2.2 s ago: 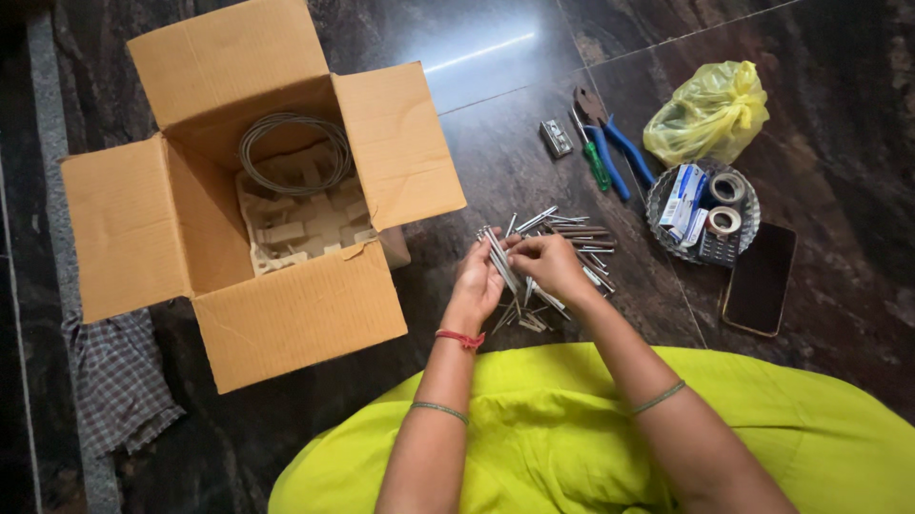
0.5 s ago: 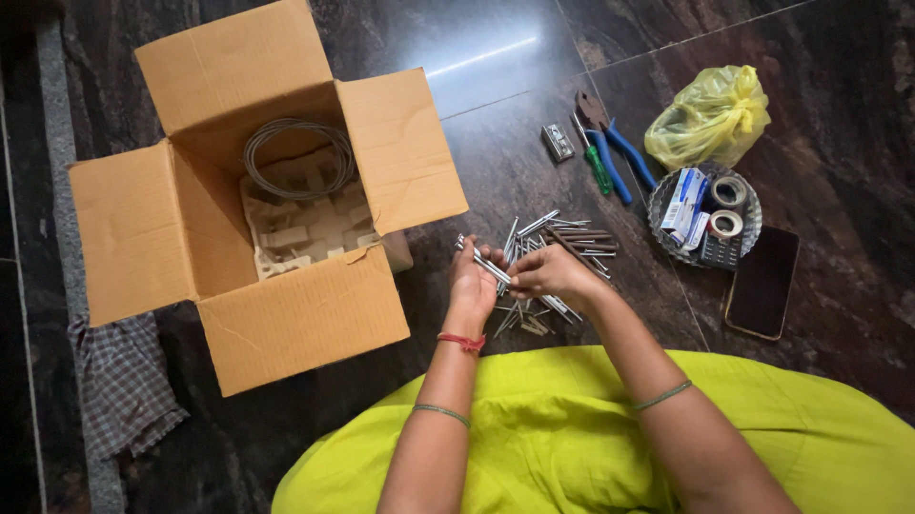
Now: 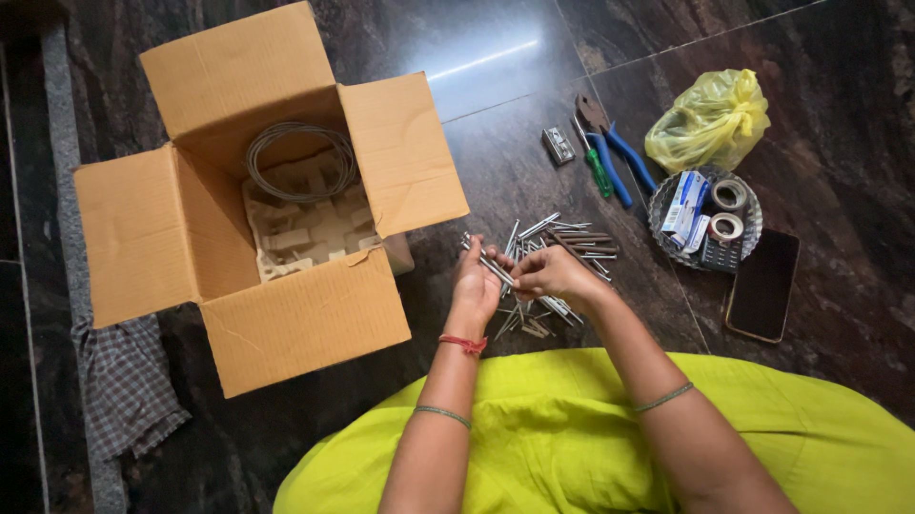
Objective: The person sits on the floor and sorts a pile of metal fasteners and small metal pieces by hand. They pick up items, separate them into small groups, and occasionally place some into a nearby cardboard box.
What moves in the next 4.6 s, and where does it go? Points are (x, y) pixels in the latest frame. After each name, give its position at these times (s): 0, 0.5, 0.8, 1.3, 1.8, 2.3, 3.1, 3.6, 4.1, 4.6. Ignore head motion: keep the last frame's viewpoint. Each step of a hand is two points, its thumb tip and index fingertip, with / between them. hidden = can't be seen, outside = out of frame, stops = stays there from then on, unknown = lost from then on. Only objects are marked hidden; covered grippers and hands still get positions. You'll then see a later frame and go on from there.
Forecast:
bunch of long silver nails: (490, 266) (505, 273) (524, 283) (526, 291) (508, 279) (527, 276) (574, 240) (549, 253) (540, 270) (545, 271)
left hand: (473, 239)/(481, 241) (500, 248)/(507, 244) (525, 256)/(536, 258) (518, 252)/(533, 253) (492, 244)/(501, 248) (510, 229)/(535, 249) (500, 236)/(506, 242) (511, 240)/(523, 234) (510, 233)/(531, 236) (514, 237)/(530, 240)
right hand: (516, 282)/(514, 282) (533, 248)/(527, 242) (535, 226)/(517, 238) (528, 231)/(515, 253) (524, 244)/(513, 261) (528, 237)/(513, 255) (568, 228)/(563, 220) (557, 216)/(532, 234) (546, 221)/(519, 257) (536, 258)/(523, 254)

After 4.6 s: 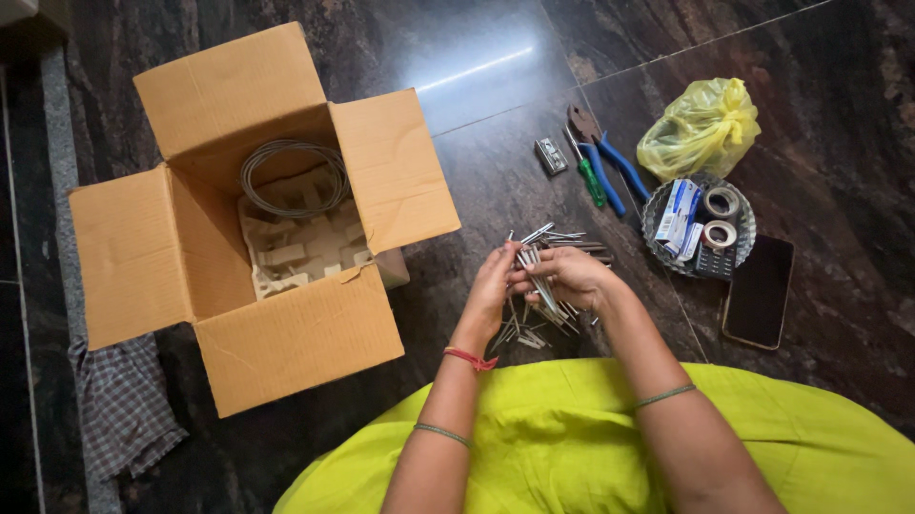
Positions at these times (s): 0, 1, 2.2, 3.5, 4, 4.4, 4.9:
bunch of long silver nails: (539, 280) (564, 256) (576, 231) (546, 202) (557, 150) (552, 139) (542, 145)
left hand: (508, 246)/(524, 249) (483, 244)/(484, 240) (523, 265)/(511, 243) (533, 244)/(526, 218) (533, 227)/(524, 201) (528, 221)/(522, 198) (524, 220)/(522, 199)
right hand: (530, 266)/(517, 262) (558, 243)/(551, 234) (573, 244)/(567, 231) (557, 211)/(555, 200) (542, 153)/(567, 149) (545, 144)/(567, 140) (532, 152)/(546, 142)

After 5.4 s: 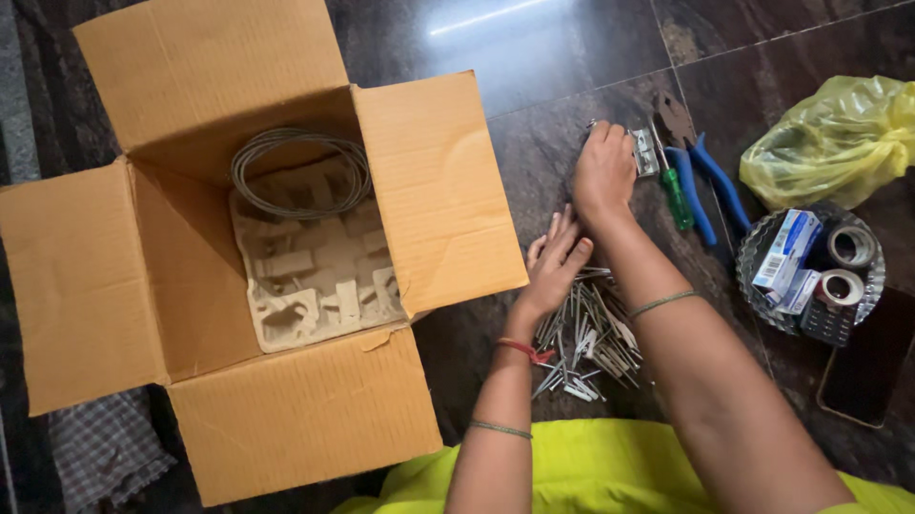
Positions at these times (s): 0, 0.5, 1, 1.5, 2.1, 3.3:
bunch of long silver nails: (590, 133) (592, 142) (598, 147) (598, 149) (587, 161) (587, 161)
left hand: (587, 246)/(582, 217) (578, 245)/(578, 220) (579, 244)/(583, 219) (580, 244)/(583, 220) (570, 237)/(567, 221) (547, 339)/(522, 319)
right hand: (597, 147)/(598, 137) (590, 164)/(602, 149) (603, 163)/(609, 156) (598, 167)/(610, 156) (600, 223)/(626, 176) (639, 320)/(641, 310)

